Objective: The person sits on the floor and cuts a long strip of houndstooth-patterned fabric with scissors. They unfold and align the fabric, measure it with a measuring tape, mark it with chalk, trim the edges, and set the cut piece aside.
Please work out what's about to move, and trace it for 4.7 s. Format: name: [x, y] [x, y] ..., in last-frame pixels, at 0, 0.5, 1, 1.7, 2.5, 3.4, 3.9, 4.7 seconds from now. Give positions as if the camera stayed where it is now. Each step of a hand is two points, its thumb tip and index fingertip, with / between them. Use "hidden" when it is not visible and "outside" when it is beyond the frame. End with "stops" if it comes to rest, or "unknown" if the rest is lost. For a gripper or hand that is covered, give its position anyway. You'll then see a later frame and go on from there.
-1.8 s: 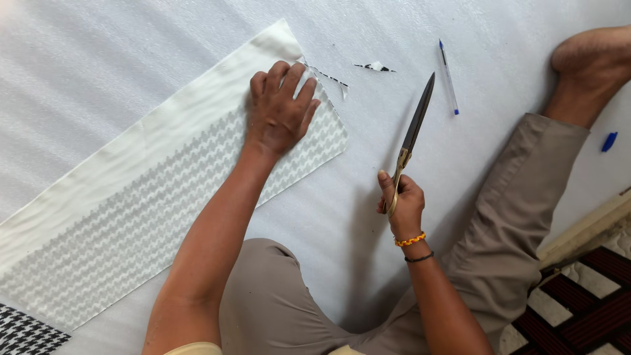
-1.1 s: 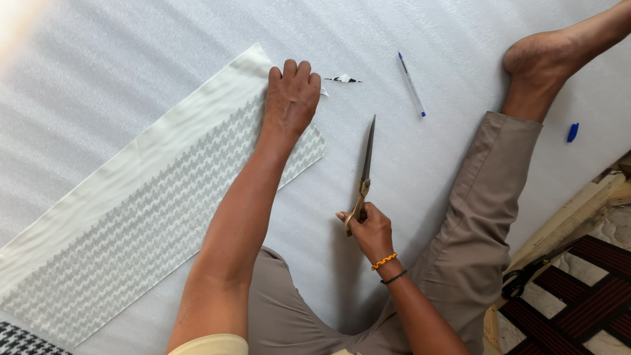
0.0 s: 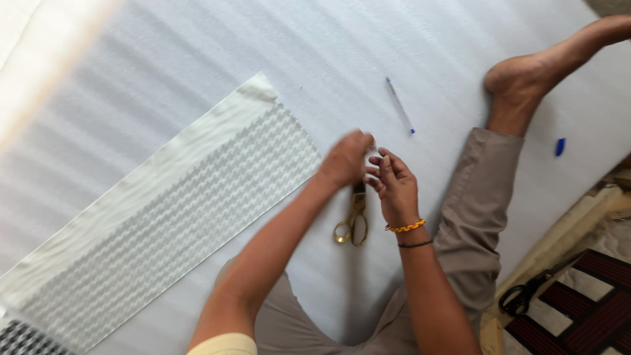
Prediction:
cut houndstooth fabric panel: [168, 217] [168, 217] [168, 217] [180, 213] [186, 188] [174, 201] [166, 198] hidden
small fabric scraps: [373, 147] [344, 237] hidden hidden hidden hidden hidden hidden
left hand: [372, 161]/[368, 146] [346, 235]/[340, 226] [120, 287]/[118, 287] [69, 314]/[60, 328] [89, 233]/[138, 203] [126, 249]/[128, 249] outside outside
right hand: [387, 162]/[379, 153] [353, 229]/[346, 226] [513, 61]/[498, 53] [298, 125]/[309, 124] [171, 259]/[170, 228] [216, 187]/[225, 163] [188, 203]/[209, 174] outside

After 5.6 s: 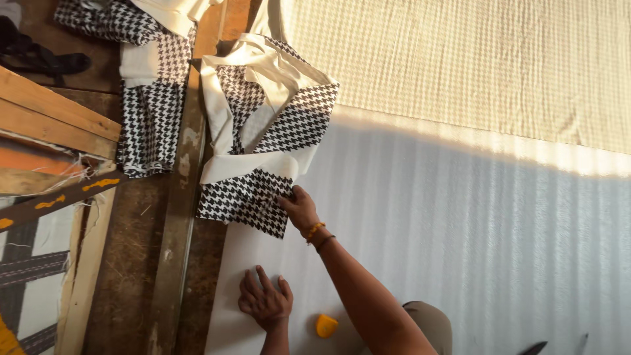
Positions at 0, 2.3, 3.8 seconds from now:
long houndstooth fabric strip: [264, 138] [498, 287] [456, 231]
left hand: [280, 277]/[258, 267] [346, 153]/[338, 150] [406, 186]/[403, 184]
right hand: [273, 193]/[284, 194] outside [539, 334]/[563, 325]

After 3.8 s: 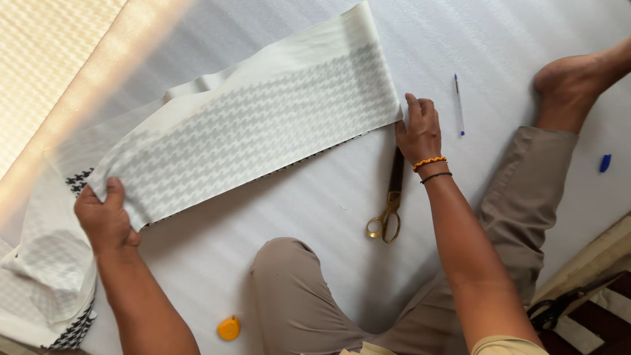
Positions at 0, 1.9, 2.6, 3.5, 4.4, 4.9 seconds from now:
long houndstooth fabric strip: [242, 133] [267, 138] [261, 137] [271, 145] [266, 133] [268, 128]
left hand: [120, 182]/[123, 180] [214, 141]/[205, 151] [126, 171]/[110, 169] [141, 167]/[126, 148] [140, 157]/[101, 138] [137, 188]/[107, 172]
right hand: [400, 124]/[408, 95] [517, 77]/[518, 70] [487, 90]/[486, 82] [480, 90]/[480, 84] [482, 84]/[482, 73] [466, 118]/[478, 118]

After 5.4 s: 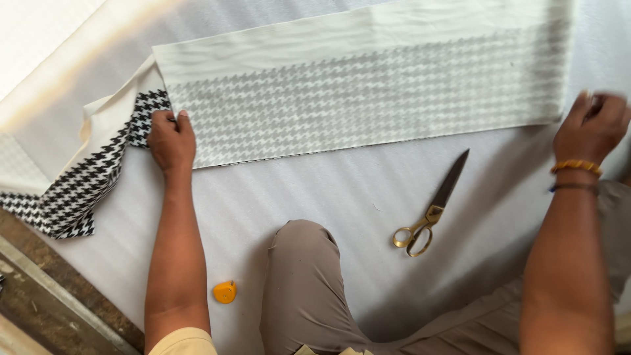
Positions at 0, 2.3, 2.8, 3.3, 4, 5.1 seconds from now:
long houndstooth fabric strip: [315, 99] [293, 101] [296, 101] [295, 99] [301, 107] [297, 97]
left hand: [182, 113]/[174, 120] [170, 136]/[161, 131] [196, 155]/[177, 162] [220, 136]/[204, 125] [184, 67]/[177, 75] [220, 133]/[201, 102]

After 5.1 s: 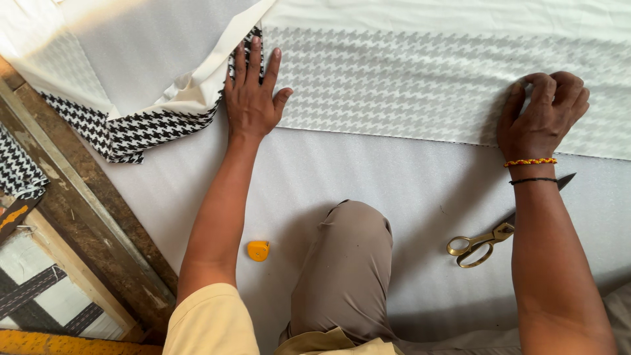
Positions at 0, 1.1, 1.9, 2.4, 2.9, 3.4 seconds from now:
yellow tape measure: [257, 250] [257, 250] [337, 193] [324, 123] [234, 84] [273, 105]
left hand: [292, 87]/[279, 48] [304, 104]/[281, 60] [342, 199]/[331, 170] [315, 113]/[309, 104] [244, 83]/[238, 75] [295, 107]/[275, 80]
right hand: [528, 100]/[526, 94] outside [358, 172]/[353, 168] outside unknown

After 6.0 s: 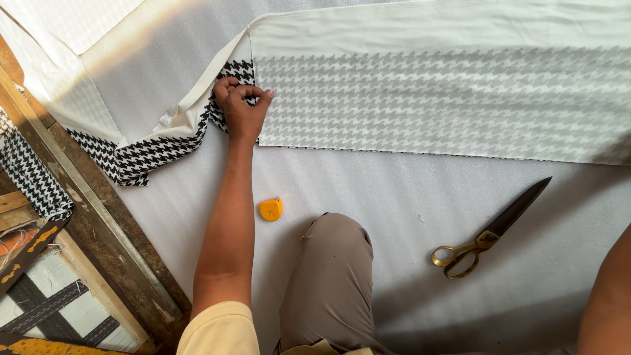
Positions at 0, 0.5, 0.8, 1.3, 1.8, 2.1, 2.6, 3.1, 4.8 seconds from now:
long houndstooth fabric strip: [365, 91] [362, 91] [364, 91] [381, 85] stops
yellow tape measure: [270, 209] [270, 209] [270, 209] [270, 209] [270, 209] [270, 209] [270, 209] [318, 189] [231, 123]
left hand: [273, 94]/[260, 98] [277, 108]/[258, 99] [277, 108]/[256, 94] [352, 105]/[336, 57] [389, 112]/[389, 57] [391, 116]/[389, 56] [281, 195]/[262, 172] [309, 191]/[315, 170] [248, 122]/[243, 120]

